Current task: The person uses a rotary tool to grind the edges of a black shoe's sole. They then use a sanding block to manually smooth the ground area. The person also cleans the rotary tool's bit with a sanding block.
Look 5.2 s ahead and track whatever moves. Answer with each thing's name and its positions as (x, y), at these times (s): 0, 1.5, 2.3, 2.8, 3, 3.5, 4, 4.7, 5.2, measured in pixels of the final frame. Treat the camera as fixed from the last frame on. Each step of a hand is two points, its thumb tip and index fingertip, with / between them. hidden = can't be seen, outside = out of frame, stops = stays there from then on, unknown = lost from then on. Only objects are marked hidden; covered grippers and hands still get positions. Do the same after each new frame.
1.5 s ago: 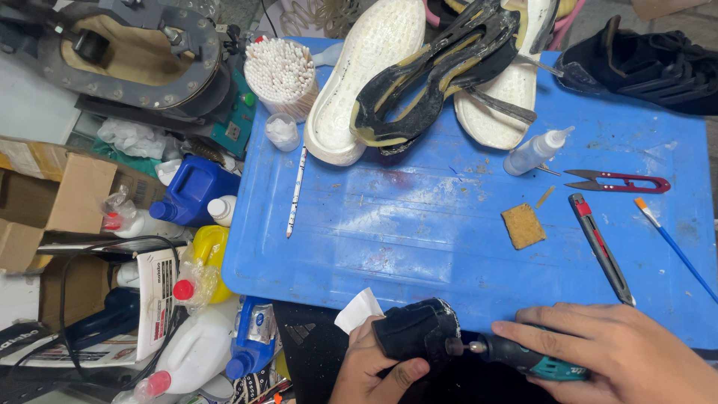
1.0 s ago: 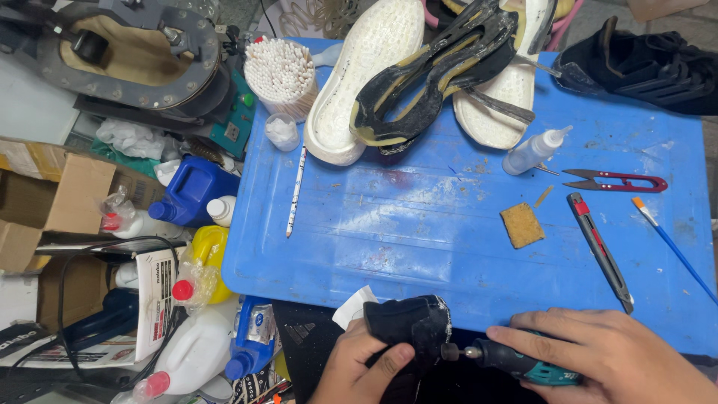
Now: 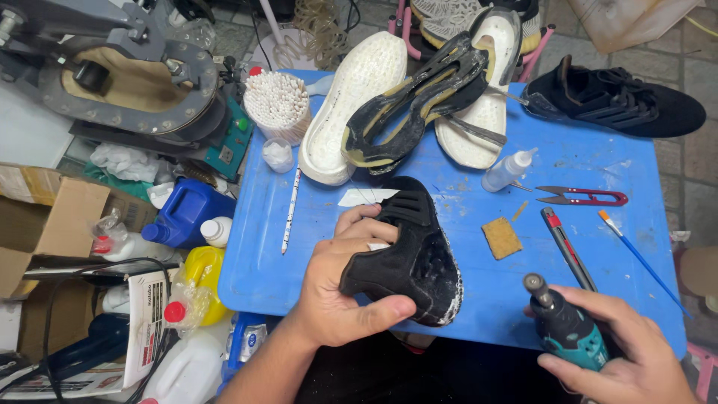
black shoe with white paper tags: (413, 256) (464, 252) (467, 251) (472, 249) (472, 248) (471, 247) (468, 246) (464, 273) (404, 240)
teal and black rotary tool: (568, 331) (566, 348) (564, 356) (571, 353) (569, 354) (559, 360) (567, 348) (576, 365) (527, 351)
left hand: (407, 313)/(403, 285) (480, 305)/(468, 298) (488, 307)/(471, 301) (496, 306)/(479, 304) (498, 306)/(486, 301) (497, 305)/(483, 303) (493, 304)/(473, 304) (455, 361)/(443, 334) (388, 337)/(386, 292)
right hand: (546, 364)/(557, 291) (547, 374)/(554, 310) (548, 381)/(550, 315) (555, 378)/(561, 313) (553, 379)/(560, 315) (545, 386)/(548, 324) (544, 372)/(558, 310) (553, 385)/(565, 324) (516, 380)/(507, 317)

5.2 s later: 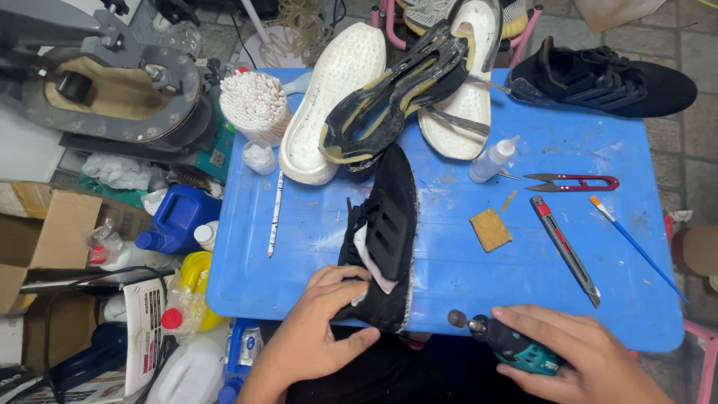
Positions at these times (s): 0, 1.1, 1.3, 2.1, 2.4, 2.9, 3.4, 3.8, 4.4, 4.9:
black shoe with white paper tags: (388, 238) (411, 224) (411, 226) (412, 230) (413, 230) (417, 230) (418, 230) (418, 229) (403, 238) (410, 236)
teal and black rotary tool: (517, 346) (514, 339) (515, 334) (524, 337) (524, 337) (519, 340) (520, 337) (516, 334) (530, 317) (503, 304)
left hand: (375, 337)/(371, 292) (417, 292)/(415, 278) (416, 290)/(414, 275) (422, 303)/(417, 281) (421, 297)/(414, 282) (424, 296)/(411, 296) (424, 294)/(410, 300) (423, 295)/(401, 304) (374, 284)/(355, 278) (491, 378)/(481, 358)
right hand: (507, 375)/(496, 312) (511, 370)/(491, 303) (512, 365)/(490, 299) (525, 367)/(498, 299) (525, 367)/(497, 300) (521, 368)/(490, 304) (524, 366)/(493, 303) (517, 364)/(490, 299) (527, 317)/(496, 274) (514, 288)/(479, 250)

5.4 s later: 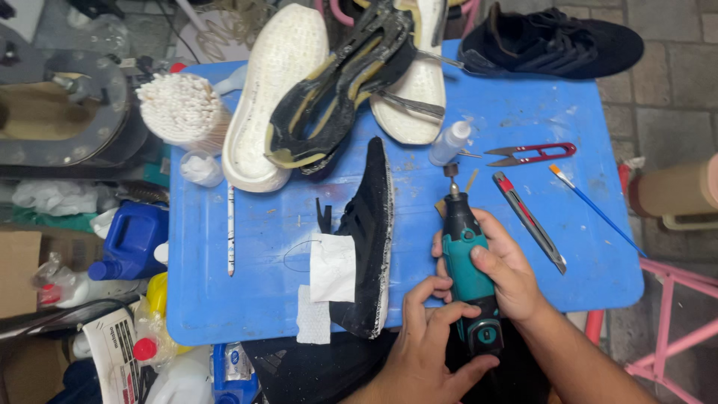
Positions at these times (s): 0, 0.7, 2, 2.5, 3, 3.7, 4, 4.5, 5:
black shoe with white paper tags: (365, 241) (365, 241) (363, 246) (363, 231) (365, 260) stops
teal and black rotary tool: (469, 273) (522, 296) (520, 263) (508, 273) (462, 284) (423, 285) (421, 289) (423, 285) (427, 275)
left hand: (488, 368)/(469, 311) (348, 359)/(323, 363) (345, 321)/(343, 286) (342, 236)/(322, 224) (399, 227)/(416, 207) (367, 241)/(380, 223) (371, 247)/(377, 225) (364, 233)/(358, 214) (380, 233)/(391, 200)
right hand: (478, 246)/(451, 216) (500, 311)/(517, 267) (503, 273)/(507, 221) (500, 303)/(494, 247) (491, 310)/(454, 279) (463, 300)/(412, 284) (444, 307)/(406, 283) (428, 307)/(417, 267) (445, 305)/(418, 262)

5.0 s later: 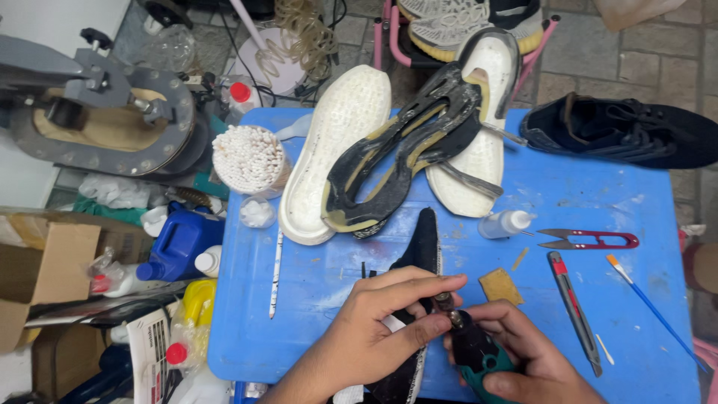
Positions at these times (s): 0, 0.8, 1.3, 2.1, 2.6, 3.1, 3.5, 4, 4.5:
teal and black rotary tool: (480, 357) (500, 359) (495, 358) (492, 360) (492, 358) stops
grey and red utility knife: (574, 311) (587, 294) (569, 307) (490, 308) (479, 304) (478, 300) (480, 299) (478, 299) (475, 296)
left hand: (440, 318)/(456, 284) (444, 298)/(451, 273) stops
right hand: (491, 381)/(463, 322) (563, 302)/(571, 267) (586, 344)/(579, 300) (488, 322)/(477, 284) (481, 319)/(460, 283) (475, 315)/(454, 285) (486, 314)/(466, 283) (481, 313)/(461, 283) (474, 308)/(456, 278)

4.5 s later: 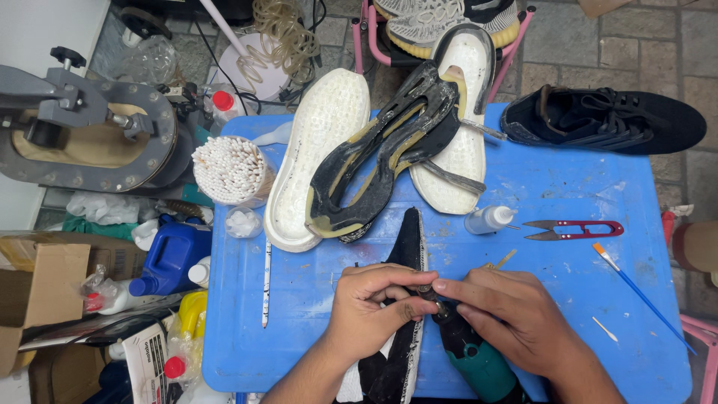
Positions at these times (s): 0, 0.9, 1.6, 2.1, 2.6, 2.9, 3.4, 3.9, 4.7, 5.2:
teal and black rotary tool: (477, 357) (477, 361) (472, 360) (467, 358) (466, 356) (467, 359) (462, 360) stops
grey and red utility knife: (458, 300) hidden (563, 295) stops
tan sanding block: (488, 267) (489, 291) (444, 291) (445, 282) (450, 270) (443, 286) (444, 286) (451, 276) (449, 277) (456, 273)
left hand: (425, 304)/(430, 276) (421, 302)/(422, 279) (421, 296)/(424, 287) (419, 292)/(422, 284) (420, 290)/(425, 283) (420, 289)/(424, 282) (422, 289)/(426, 280) (424, 290)/(427, 277) (423, 289)/(424, 278) (431, 296)/(430, 277)
right hand: (460, 310)/(439, 282) (490, 319)/(490, 265) (441, 319)/(440, 273) (439, 312)/(438, 277) (447, 290)/(446, 263) (436, 311)/(437, 278) (436, 312)/(440, 282) (450, 301)/(449, 271) (443, 299)/(446, 272) (467, 296)/(463, 269)

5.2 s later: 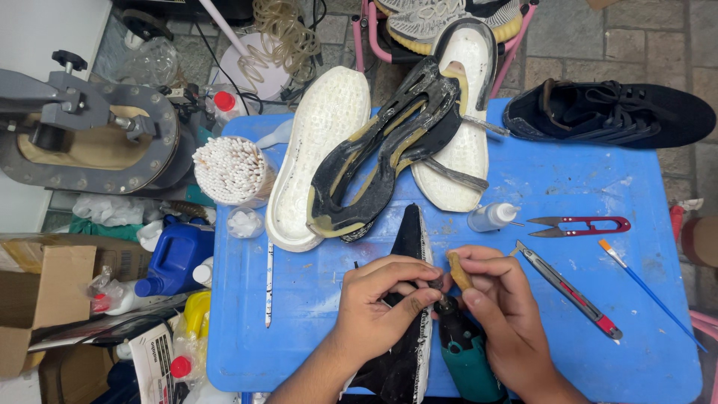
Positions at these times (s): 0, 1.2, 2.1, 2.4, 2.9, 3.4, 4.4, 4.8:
black shoe with white paper tags: (406, 320) (393, 313) (292, 336) stops
teal and black rotary tool: (466, 355) (473, 356) (460, 337) (453, 340) stops
tan sanding block: (459, 272) (475, 279) (436, 251) (431, 259) (423, 266) (424, 256) (430, 253) (434, 250)
left hand: (434, 295)/(433, 276) (425, 363)/(375, 286) (419, 283)/(404, 245) (410, 277)/(402, 258) (405, 284)/(398, 271) (408, 280)/(404, 265) stops
right hand: (470, 294)/(466, 267) (494, 293)/(477, 262) (453, 272)/(439, 240) (438, 280)/(434, 245) (422, 295)/(420, 262) (424, 274)/(421, 255) (432, 272)/(429, 252) (437, 269)/(433, 248)

